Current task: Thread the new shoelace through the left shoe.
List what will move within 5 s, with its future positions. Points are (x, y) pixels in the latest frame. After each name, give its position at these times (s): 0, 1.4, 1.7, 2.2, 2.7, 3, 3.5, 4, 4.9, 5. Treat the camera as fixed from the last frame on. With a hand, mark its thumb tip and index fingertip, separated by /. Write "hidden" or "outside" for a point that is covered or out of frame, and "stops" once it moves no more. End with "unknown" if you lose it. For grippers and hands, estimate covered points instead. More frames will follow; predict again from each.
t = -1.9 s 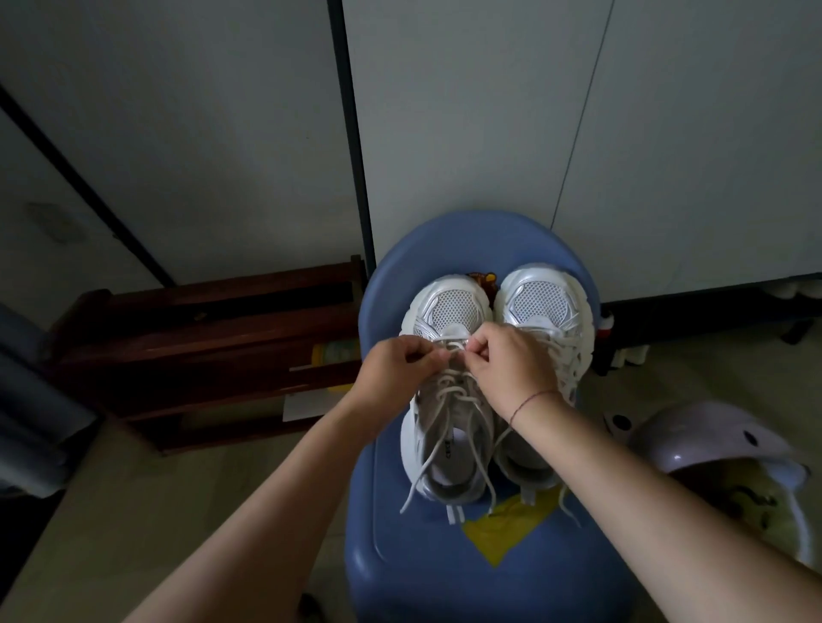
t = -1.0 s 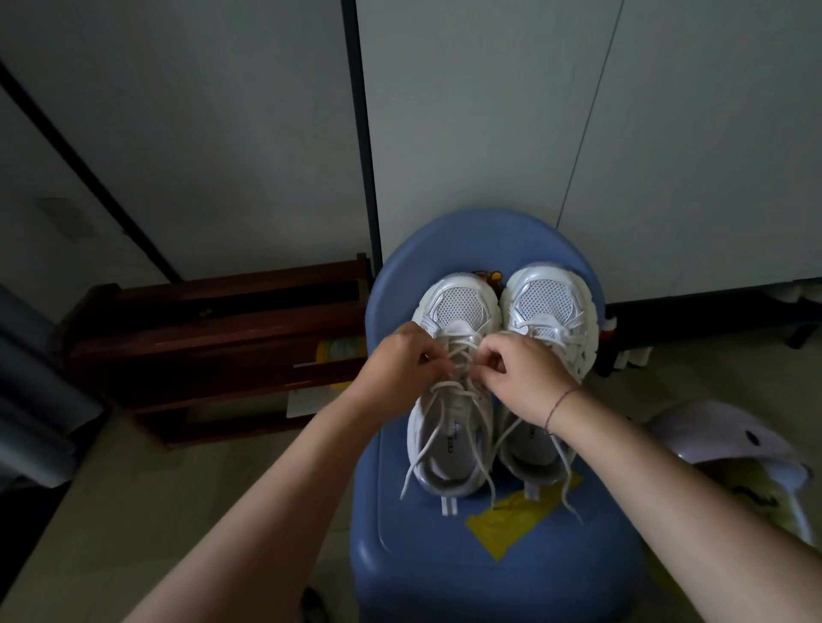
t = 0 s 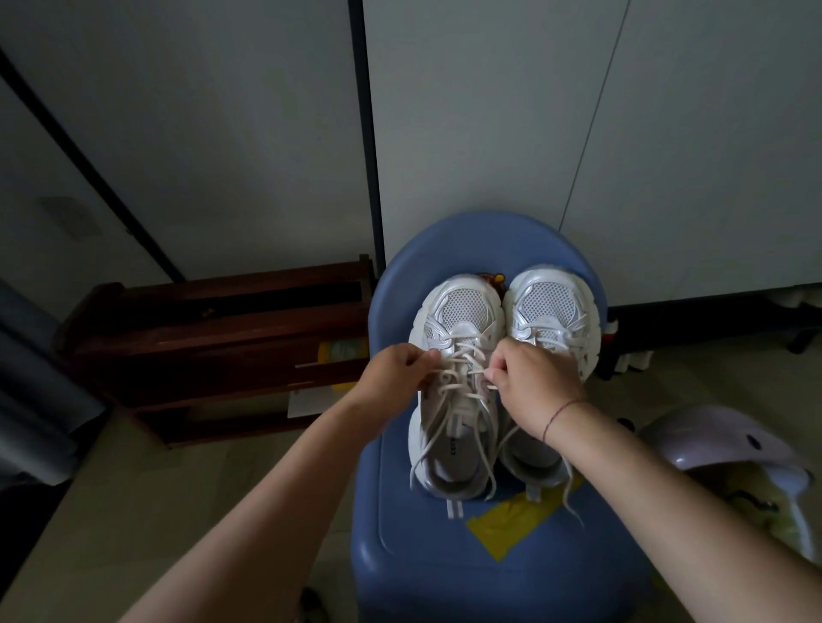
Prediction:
left hand: (439, 349)/(439, 373) (441, 362)/(435, 369) (445, 357)/(419, 363) (445, 372)/(442, 383) (450, 363)/(441, 369) (443, 357)/(437, 372) (455, 364)/(434, 382) (408, 352)/(413, 369) (428, 374)/(433, 383) (414, 375)/(421, 384)
right hand: (486, 355)/(490, 361) (493, 359)/(484, 356) (471, 355)/(493, 366) (476, 367)/(482, 373) (484, 368)/(477, 368) (474, 364)/(476, 368) (494, 361)/(497, 370) (481, 355)/(494, 369) (475, 374)/(476, 384) (487, 373)/(487, 385)

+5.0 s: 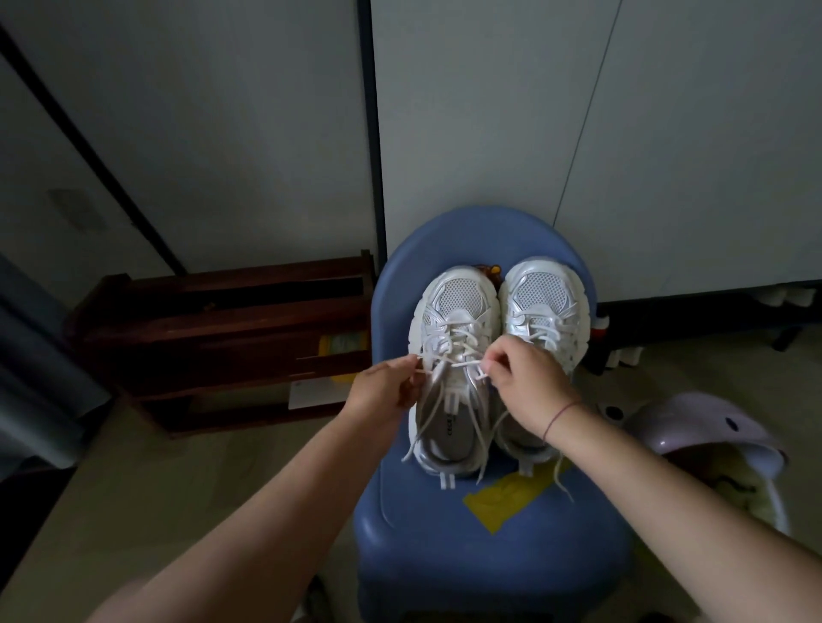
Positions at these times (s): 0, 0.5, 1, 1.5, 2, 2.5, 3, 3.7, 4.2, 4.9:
white shoelace: (453, 362) (461, 366) (460, 365) (463, 365) (460, 364) (468, 373) stops
left hand: (415, 360)/(422, 367) (456, 364)/(442, 373) (406, 345)/(415, 354) (461, 371)/(442, 373) (410, 334)/(424, 361) (461, 323)/(431, 335) (448, 329)/(427, 334) stops
right hand: (484, 356)/(484, 367) (470, 366)/(474, 371) (523, 366)/(531, 381) (473, 355)/(487, 370) (489, 357)/(503, 373) (418, 409)/(419, 425) (433, 436)/(430, 453) (431, 432)/(439, 448) (447, 472)/(455, 500) (473, 486)/(484, 507)

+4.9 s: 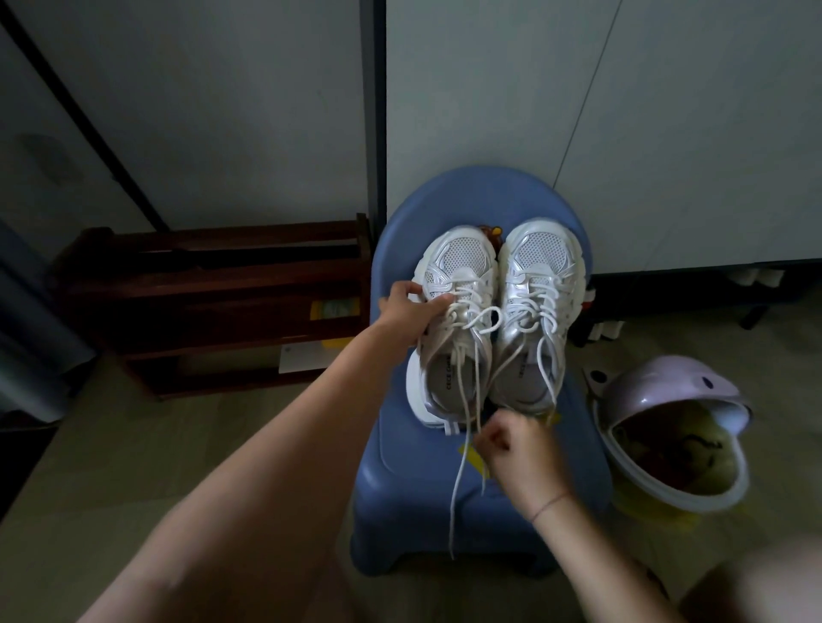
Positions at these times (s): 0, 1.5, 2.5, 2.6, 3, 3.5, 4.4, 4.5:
white shoelace: (467, 334) (468, 333) (460, 345) (460, 344) (461, 337) (467, 375) stops
left hand: (453, 290)/(425, 289) (453, 291)/(422, 292) (451, 293)/(423, 292) (453, 291)/(423, 292) (454, 292)/(425, 295) (518, 284)/(517, 282) (527, 288)/(528, 289) (526, 290)/(525, 292)
right hand: (472, 433)/(483, 450) (492, 335)/(487, 325) (466, 380)/(463, 385) (463, 375)/(458, 374) (465, 330)/(434, 358) (565, 294)/(567, 291) (557, 295)/(561, 302) (559, 294)/(561, 302)

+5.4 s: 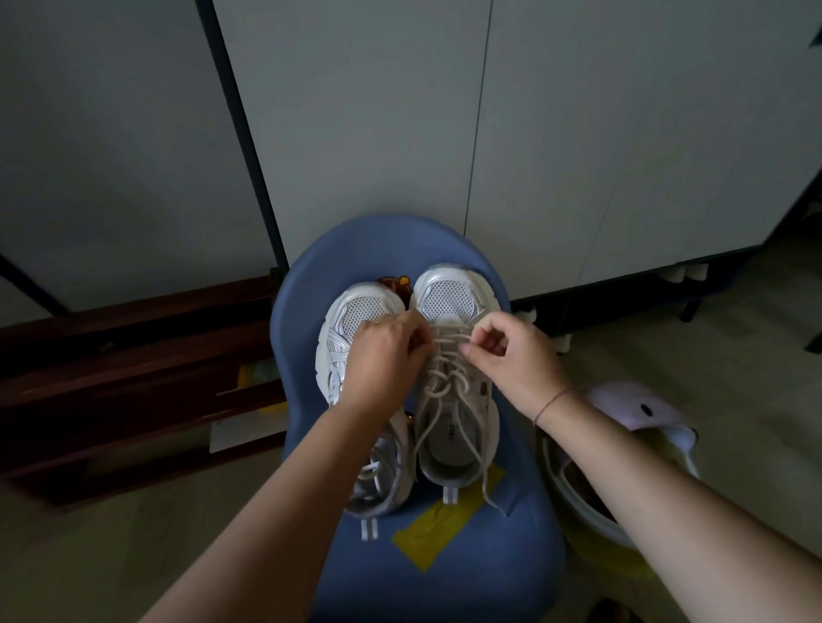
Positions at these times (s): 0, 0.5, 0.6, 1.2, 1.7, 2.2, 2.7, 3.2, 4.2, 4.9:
left hand: (429, 345)/(427, 340) (444, 346)/(441, 347) (440, 343)/(439, 338) (389, 331)/(386, 323) (417, 345)/(417, 350) (439, 377)/(442, 370) (419, 352)/(424, 357) (421, 343)/(415, 354) (428, 344)/(413, 360) (409, 338)/(410, 343)
right hand: (461, 346)/(473, 348) (458, 347)/(441, 343) (460, 348)/(444, 348) (485, 352)/(485, 360) (478, 352)/(482, 358) (455, 360)/(456, 362) (475, 358)/(472, 359) (465, 361)/(481, 362) (460, 345)/(477, 363) (491, 358)/(500, 370)

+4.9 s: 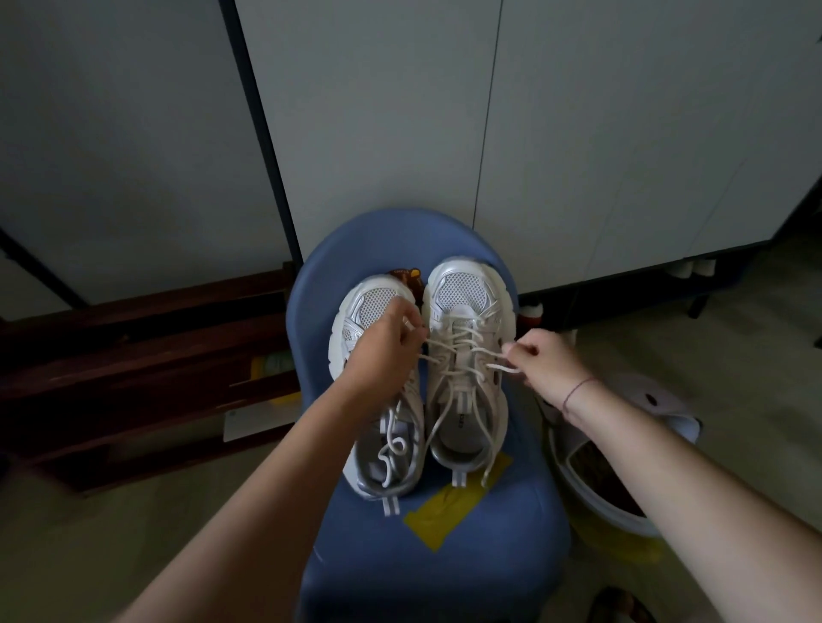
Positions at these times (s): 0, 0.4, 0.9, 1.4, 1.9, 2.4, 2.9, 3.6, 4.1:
white shoelace: (464, 353) (461, 366) (462, 358) (464, 361) (463, 364) (461, 362) (461, 361) (462, 371) (466, 372)
left hand: (420, 327)/(421, 332) (465, 378)/(460, 361) (421, 348)/(419, 356) (450, 357)/(434, 370) (416, 338)/(417, 353) (441, 350)/(433, 360) (435, 324)/(444, 348) (444, 327)/(445, 338) (442, 325)/(444, 334)
right hand: (499, 347)/(508, 358) (455, 373)/(462, 362) (507, 356)/(504, 360) (478, 358)/(491, 375) (503, 409)/(517, 415) (468, 359)/(493, 380) (489, 379)/(477, 391) (434, 443)/(443, 460) (442, 424)/(440, 439)

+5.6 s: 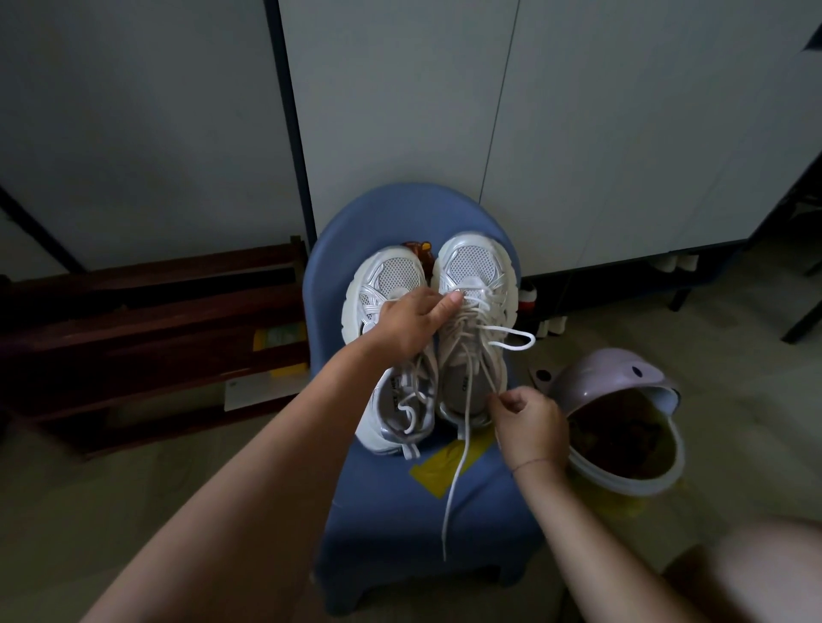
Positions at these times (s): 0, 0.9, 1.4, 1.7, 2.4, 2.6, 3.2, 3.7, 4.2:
white shoelace: (477, 344) (470, 364) (467, 369) (491, 346) (470, 359) (465, 359) (462, 358) (470, 339) (470, 339)
left hand: (459, 289)/(455, 304) (458, 291)/(453, 302) (458, 291)/(455, 301) (458, 291)/(455, 301) (456, 289)/(454, 300) (459, 289)/(456, 304) (458, 288)/(456, 298) (431, 285)/(411, 291) (410, 390)/(362, 333)
right hand: (493, 391)/(495, 402) (447, 438)/(443, 456) (446, 473)/(449, 502) (510, 338)/(504, 354) (477, 418)/(452, 376) (480, 351)/(449, 363) (501, 343)/(458, 371) (485, 357)/(476, 375) (472, 386)/(502, 331)

